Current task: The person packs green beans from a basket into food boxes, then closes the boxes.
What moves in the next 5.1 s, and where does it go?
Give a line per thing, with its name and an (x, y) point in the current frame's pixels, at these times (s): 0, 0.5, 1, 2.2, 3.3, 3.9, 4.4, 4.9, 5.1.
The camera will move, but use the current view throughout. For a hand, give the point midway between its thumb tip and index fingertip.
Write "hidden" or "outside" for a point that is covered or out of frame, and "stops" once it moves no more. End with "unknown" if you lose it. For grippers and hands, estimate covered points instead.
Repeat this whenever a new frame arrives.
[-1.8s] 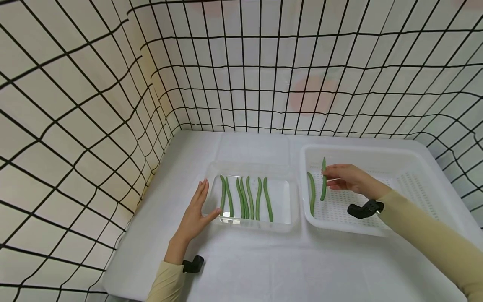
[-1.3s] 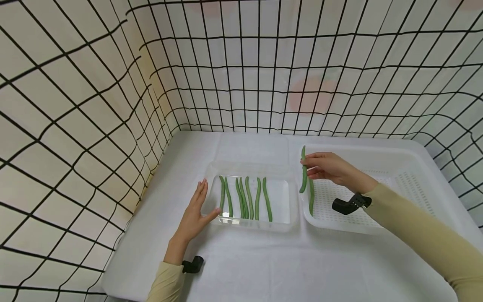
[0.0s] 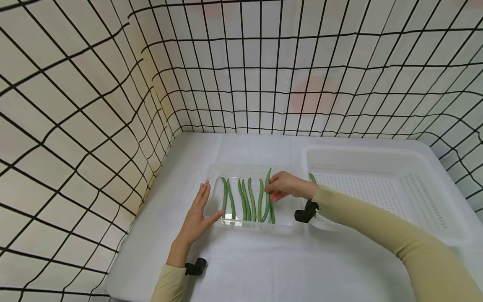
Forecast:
green bean: (312, 179) (312, 179) (312, 179) (316, 195) (308, 176) (269, 188) (268, 193) (270, 204) (270, 204)
right hand: (269, 190) (270, 182) (310, 154) (317, 189) (308, 165) (270, 177) (272, 182) (273, 178) (274, 172)

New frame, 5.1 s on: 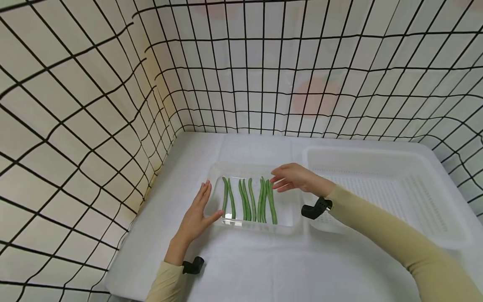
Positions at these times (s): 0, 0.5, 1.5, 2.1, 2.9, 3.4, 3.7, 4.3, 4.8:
translucent plastic box lid: (256, 152) (256, 152) (253, 157) (253, 147) (249, 147) (245, 173) (246, 189) (253, 192) (252, 192)
left hand: (220, 197) (212, 152) (228, 158) (222, 142) (220, 137) (221, 182) (219, 202) (227, 202) (226, 202)
right hand: (275, 173) (284, 143) (286, 156) (287, 139) (283, 139) (273, 186) (269, 211) (275, 214) (274, 215)

